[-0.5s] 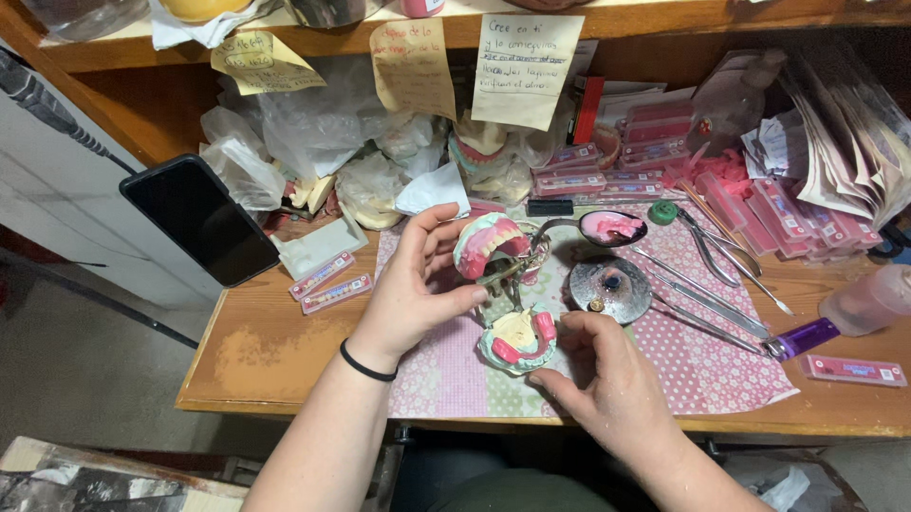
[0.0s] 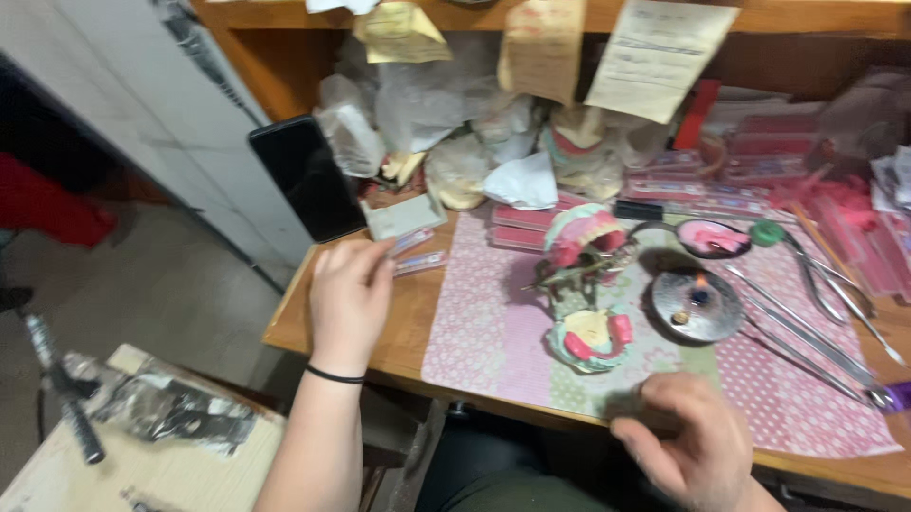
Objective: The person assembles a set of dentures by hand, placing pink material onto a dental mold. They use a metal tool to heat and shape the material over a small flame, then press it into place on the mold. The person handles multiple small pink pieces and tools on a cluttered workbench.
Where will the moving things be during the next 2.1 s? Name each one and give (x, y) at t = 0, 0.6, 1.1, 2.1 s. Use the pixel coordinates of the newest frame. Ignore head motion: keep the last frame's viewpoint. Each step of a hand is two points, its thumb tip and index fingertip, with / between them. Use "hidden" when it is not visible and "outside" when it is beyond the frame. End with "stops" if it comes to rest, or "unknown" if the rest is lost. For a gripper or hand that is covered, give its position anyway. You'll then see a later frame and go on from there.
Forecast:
small clear case of denture teeth: (419, 263) (419, 316) (434, 314) (441, 301)
small clear case of denture teeth: (408, 242) (408, 242) (408, 242) (392, 255)
left hand: (386, 263)/(391, 242) (417, 332)/(419, 309) (427, 338)/(428, 295) (378, 277)/(372, 261)
right hand: (619, 429)/(651, 393) (452, 324)/(433, 294) (459, 308)/(454, 292) (435, 358)/(437, 311)

